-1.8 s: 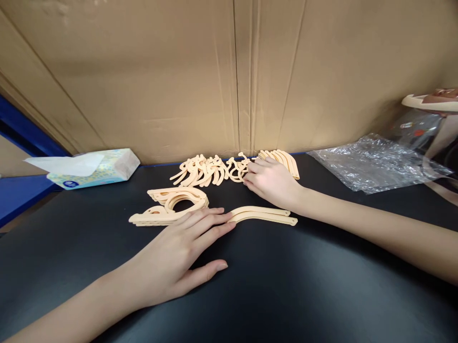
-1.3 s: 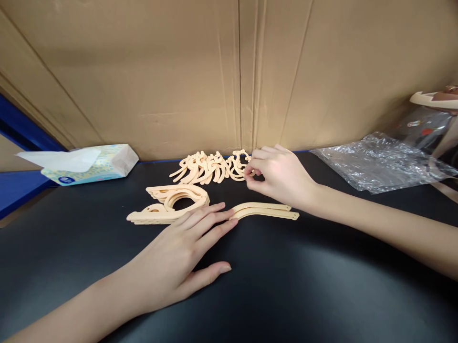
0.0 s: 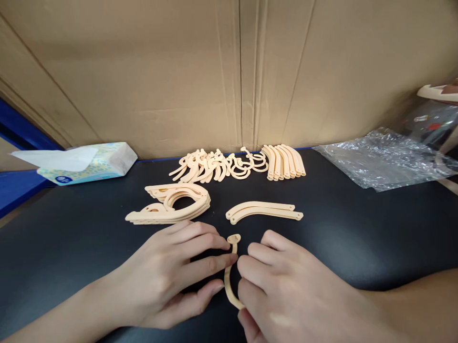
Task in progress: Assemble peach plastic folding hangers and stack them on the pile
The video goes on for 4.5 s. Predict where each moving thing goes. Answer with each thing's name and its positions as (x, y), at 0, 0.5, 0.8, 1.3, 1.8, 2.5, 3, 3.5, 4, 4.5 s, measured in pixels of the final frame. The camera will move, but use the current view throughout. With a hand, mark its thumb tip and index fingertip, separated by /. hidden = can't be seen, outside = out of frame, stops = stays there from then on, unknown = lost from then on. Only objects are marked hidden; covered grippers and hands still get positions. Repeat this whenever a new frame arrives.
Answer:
peach plastic hanger hook: (228, 283) (223, 283) (223, 282) (223, 275) (230, 272) stops
left hand: (213, 275)/(237, 264) (214, 273)/(237, 263) (213, 271)/(238, 260) (219, 269)/(232, 263) (213, 204)/(215, 199) (207, 175)/(195, 180) unknown
right hand: (238, 290)/(254, 302) (233, 294)/(248, 306) (235, 290)/(247, 308) (227, 289)/(250, 293) (284, 255)/(304, 266) (288, 256)/(310, 267) stops

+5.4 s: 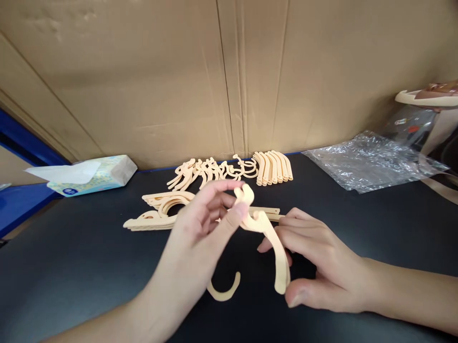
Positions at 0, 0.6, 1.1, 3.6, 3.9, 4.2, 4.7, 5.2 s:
pair of notched peach hanger arms: (262, 221) (258, 243) (265, 247) (274, 252) (272, 250) (272, 248) (270, 243) (267, 242)
left hand: (248, 203)/(246, 188) (237, 247)/(241, 233) (235, 255)/(249, 246) (255, 295)/(270, 281) (256, 294)/(268, 283) (247, 288)/(265, 278) (238, 270)/(257, 269) (243, 266)/(260, 267)
right hand: (278, 294)/(268, 259) (264, 251)/(259, 244) (271, 248)/(261, 246) (280, 249)/(279, 249) unknown

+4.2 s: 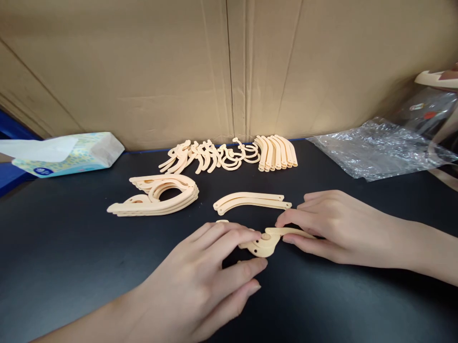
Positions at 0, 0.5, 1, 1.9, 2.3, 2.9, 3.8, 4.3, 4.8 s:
peach plastic hanger hook: (237, 269) (237, 269) (237, 269) (237, 269) (237, 269) (237, 269) (237, 269) (207, 279) (198, 294)
left hand: (250, 279)/(269, 268) (240, 259)/(261, 259) (246, 256)/(265, 256) (251, 280)/(277, 267) (256, 280)/(276, 256) (253, 279)/(272, 257) (221, 275)/(218, 272) (223, 288)/(210, 297) (206, 291)/(195, 317)
right hand: (287, 235)/(283, 234) (282, 229)/(281, 230) (278, 228)/(271, 221) (287, 237)/(289, 242) (289, 228)/(283, 232) (284, 226)/(275, 216) (284, 196)/(280, 199) (282, 197)/(278, 199) (282, 198)/(277, 200)

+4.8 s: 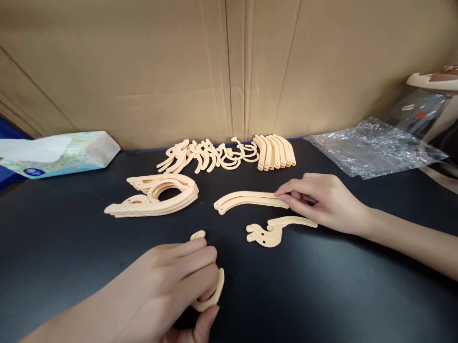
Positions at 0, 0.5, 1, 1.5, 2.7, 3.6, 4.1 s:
peach plastic hanger hook: (202, 293) (206, 273) (201, 253) (211, 252) (237, 243) (248, 262) (244, 241)
left hand: (209, 290)/(199, 316) (203, 284)/(204, 304) (204, 279)/(217, 288) (205, 264)/(220, 282) (206, 274)/(227, 280) (211, 288)/(230, 293) (231, 288)/(230, 259)
right hand: (282, 196)/(277, 199) (282, 198)/(278, 201) (283, 199)/(277, 201) (287, 207)/(279, 209) (283, 260)/(262, 255) (289, 295)/(264, 288) (292, 298)/(264, 280)

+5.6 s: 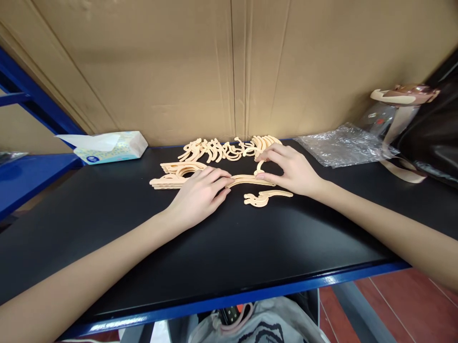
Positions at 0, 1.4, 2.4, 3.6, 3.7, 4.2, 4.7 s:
curved peach hanger bar: (251, 181) (249, 186) (233, 182) (227, 204) stops
left hand: (230, 188)/(233, 185) (232, 191)/(226, 193) (217, 166)/(216, 168) (241, 206)/(247, 196) (240, 205)/(245, 193) (236, 200)/(241, 185) (240, 202)/(224, 209)
right hand: (256, 177)/(258, 164) (250, 184)/(252, 173) (253, 180)/(254, 169) (249, 189)/(248, 178) (250, 190)/(247, 176) (256, 170)/(248, 175) (257, 169)/(256, 176)

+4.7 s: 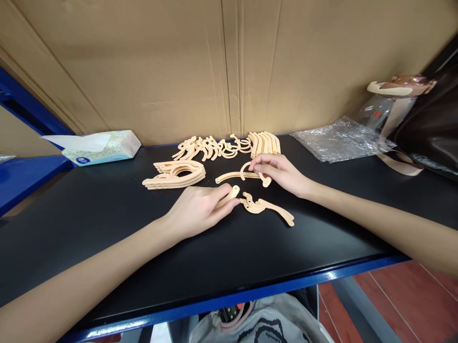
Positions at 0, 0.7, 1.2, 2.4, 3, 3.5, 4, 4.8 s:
curved peach hanger bar: (220, 202) (218, 194) (219, 193) (221, 193) (221, 194) (219, 194) (217, 194) (216, 190)
left hand: (235, 200)/(219, 208) (230, 190)/(227, 198) (234, 194)/(231, 199) (236, 198)/(239, 192) (236, 198)/(239, 194) (235, 198)/(238, 192) (235, 198)/(238, 195) (232, 191)/(235, 183)
right hand: (252, 166)/(252, 173) (249, 171)/(253, 167) (251, 168)/(253, 166) (250, 174)/(253, 173) (249, 179)/(243, 177) (249, 178)/(249, 180) (249, 179)/(250, 181) (249, 172)/(253, 175)

